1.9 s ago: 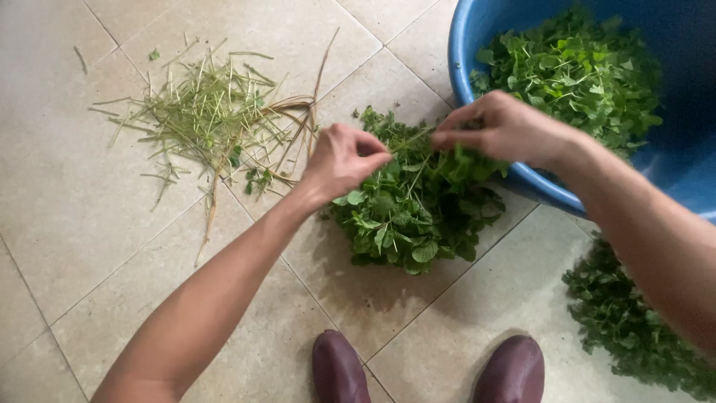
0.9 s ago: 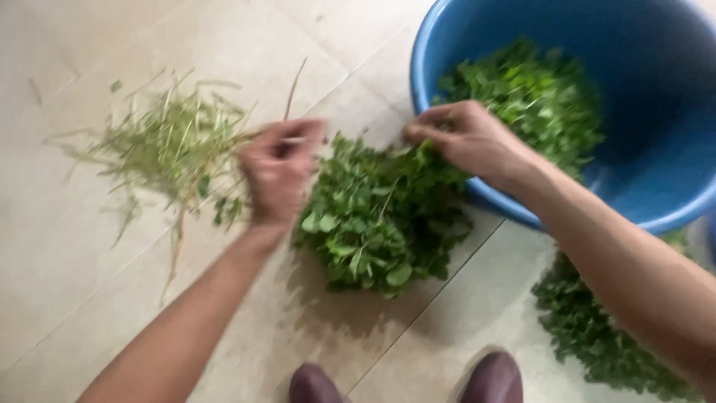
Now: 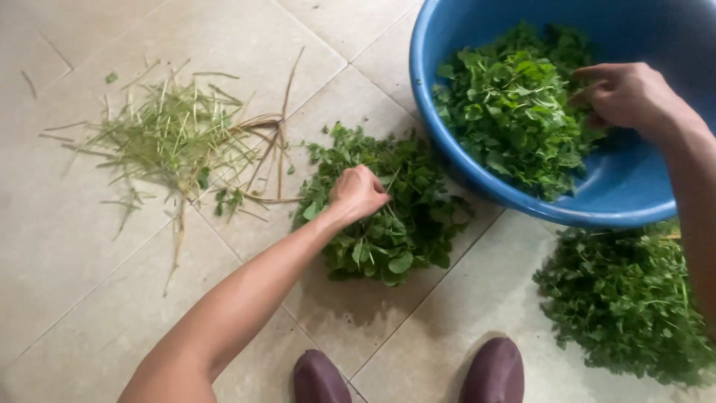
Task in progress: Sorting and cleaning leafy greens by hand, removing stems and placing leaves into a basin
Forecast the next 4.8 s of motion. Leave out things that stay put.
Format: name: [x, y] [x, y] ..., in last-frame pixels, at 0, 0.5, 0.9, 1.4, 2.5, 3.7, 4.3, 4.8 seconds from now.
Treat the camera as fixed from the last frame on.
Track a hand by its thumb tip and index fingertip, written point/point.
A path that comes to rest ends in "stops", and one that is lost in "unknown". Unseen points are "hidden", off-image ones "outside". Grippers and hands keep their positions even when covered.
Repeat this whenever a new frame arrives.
leafy green sprig: [387, 193] [402, 184] [386, 186] [365, 156] [365, 150] [346, 128] hidden hidden
handful of green leaves: hidden hidden hidden hidden hidden [397, 150] [432, 145] [454, 162]
left hand: [388, 199]/[385, 197] [408, 181]/[407, 170] [380, 175]/[377, 165] [368, 126]/[356, 124] [362, 111]/[354, 112] [321, 94]/[318, 97] [347, 175]/[349, 172] [379, 177]/[376, 176]
right hand: [595, 91]/[573, 76] [407, 139]/[394, 145] [409, 149]/[417, 165] [365, 161]/[362, 161] [375, 138]/[376, 151] [366, 153]/[366, 157] [435, 106]/[431, 120] [429, 125]/[425, 139]

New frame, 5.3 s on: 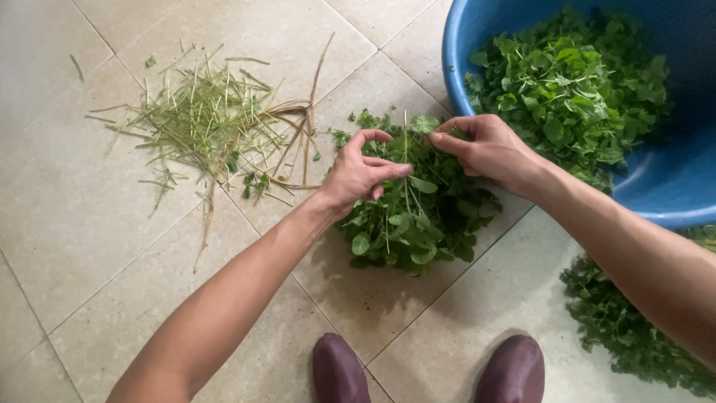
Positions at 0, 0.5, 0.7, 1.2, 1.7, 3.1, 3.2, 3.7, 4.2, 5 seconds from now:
handful of green leaves: [459, 135] [454, 132] [455, 136] [442, 142] [430, 147] [415, 168] [415, 167] [448, 116] [425, 131] [461, 204]
leafy green sprig: [407, 177] [413, 171] [415, 171] [380, 160] [393, 152] [370, 127] [369, 125] [360, 113] [345, 107] hidden
left hand: [410, 168]/[388, 139] [420, 167]/[416, 156] [419, 166]/[418, 154] [380, 140]/[375, 133] [402, 129]/[389, 121] [363, 89]/[346, 95] [359, 86]/[342, 92] [354, 89]/[342, 95] [365, 101]/[359, 105] [386, 173]/[386, 180]
right hand: [432, 139]/[432, 138] [422, 138]/[424, 137] [423, 138]/[420, 149] [460, 102]/[461, 125] [400, 153]/[399, 154] [395, 180]/[388, 171] [392, 180]/[389, 175] [414, 124]/[414, 130] [403, 124]/[402, 131] [437, 195]/[447, 198]

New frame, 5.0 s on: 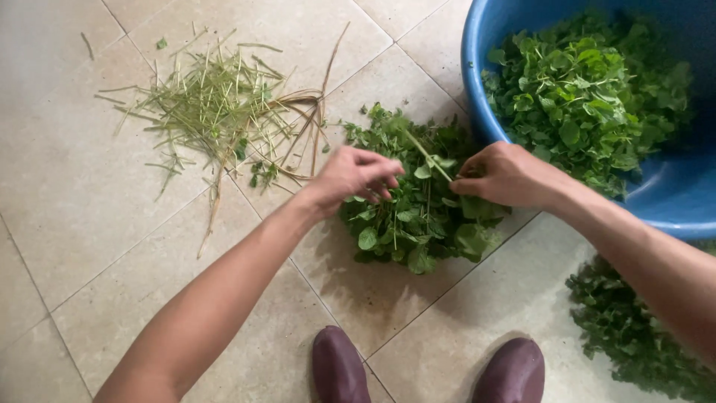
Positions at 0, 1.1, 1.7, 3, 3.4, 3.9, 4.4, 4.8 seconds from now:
handful of green leaves: [474, 201] [485, 141] [431, 147] [433, 135] [434, 132] [436, 152] [447, 126] [484, 114]
leafy green sprig: [445, 176] [398, 165] [395, 147] [388, 132] [377, 112] [361, 111] [365, 95] [345, 84]
left hand: [400, 166]/[399, 173] [395, 161]/[394, 151] [392, 117]/[379, 113] [398, 117]/[382, 103] [384, 101]/[369, 96] [354, 89]/[345, 91] [368, 86]/[364, 86] [354, 83]/[352, 83]
right hand: [451, 191]/[460, 194] [452, 141]/[447, 146] [393, 149]/[392, 152] [383, 117]/[391, 142] [409, 126]/[404, 138] [403, 163]/[394, 158] [420, 128]/[418, 125] [468, 78]/[465, 101]

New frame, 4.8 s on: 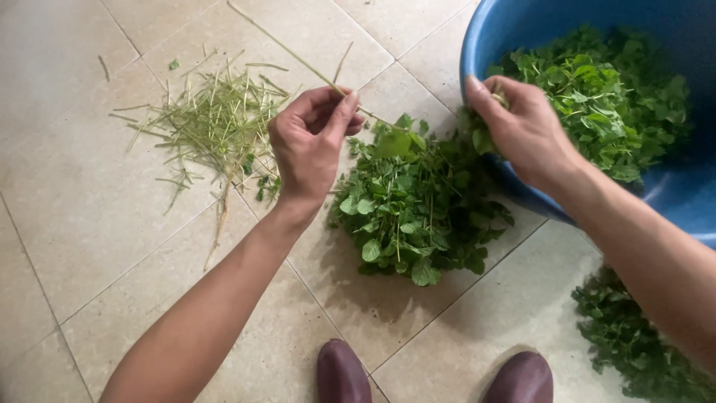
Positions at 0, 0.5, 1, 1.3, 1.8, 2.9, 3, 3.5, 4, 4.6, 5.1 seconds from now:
handful of green leaves: [481, 125] [440, 152] [495, 134] [515, 140] [553, 117] [363, 59] [371, 70] outside outside outside outside
leafy green sprig: [347, 98] [357, 109] hidden hidden hidden hidden hidden hidden hidden hidden hidden
leafy green sprig: hidden hidden hidden [428, 165] [451, 163] [366, 137] [369, 146] [445, 56] [494, 29] [493, 39] [468, 39]
left hand: [356, 97]/[354, 97] [361, 103]/[358, 104] [318, 131]/[315, 129] [435, 144]/[430, 165] [440, 131]/[434, 131] [322, 65]/[325, 71] [343, 74]/[345, 74] outside outside outside outside
right hand: [464, 91]/[463, 113] [408, 157]/[407, 150] [494, 104]/[484, 114] [512, 110]/[497, 118] [552, 71]/[538, 86] [336, 76]/[336, 75] [348, 88]/[350, 92] outside outside outside outside

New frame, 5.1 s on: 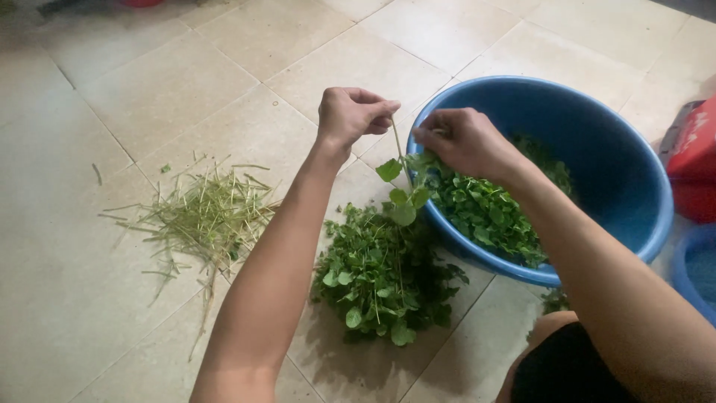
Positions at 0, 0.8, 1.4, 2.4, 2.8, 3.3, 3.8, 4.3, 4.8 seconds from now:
handful of green leaves: [434, 146] [426, 144] [431, 146] [425, 141] [442, 121] [432, 144] [428, 136] [431, 130] [454, 130]
leafy green sprig: [403, 174] [400, 155] [410, 142] [390, 119] [379, 102] [388, 91] [381, 62] [401, 88] hidden
left hand: [398, 106]/[389, 106] [407, 102]/[400, 96] [407, 95]/[401, 93] [370, 68]/[367, 70] [350, 54]/[349, 56] [355, 51]/[351, 55] [360, 48]/[361, 44] [390, 65]/[391, 64] [308, 67]/[309, 57]
right hand: [412, 138]/[412, 141] [412, 127]/[413, 136] [401, 127]/[401, 130] [410, 135]/[398, 137] [440, 94]/[428, 109] [411, 117]/[404, 117] [430, 120]/[420, 134] [422, 112]/[417, 98] [451, 104]/[439, 112]

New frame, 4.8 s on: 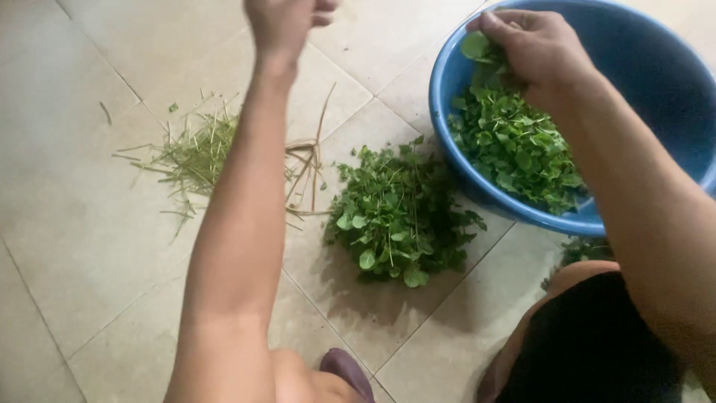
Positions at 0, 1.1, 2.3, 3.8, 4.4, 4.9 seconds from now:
handful of green leaves: [487, 54] [482, 128] [451, 138] [465, 124] [468, 120] [460, 127]
leafy green sprig: hidden [407, 134] [415, 116] hidden hidden hidden
leafy green sprig: hidden hidden hidden [414, 190] [418, 155] [411, 151]
left hand: outside [410, 126]/[415, 119] [410, 113]/[405, 107] [415, 182]/[413, 171] [419, 157]/[418, 148] [415, 151]/[415, 144]
right hand: [486, 19]/[471, 31] [466, 103]/[465, 113] [428, 118]/[421, 134] [444, 100]/[447, 117] [448, 96]/[451, 109] [447, 108]/[455, 134]

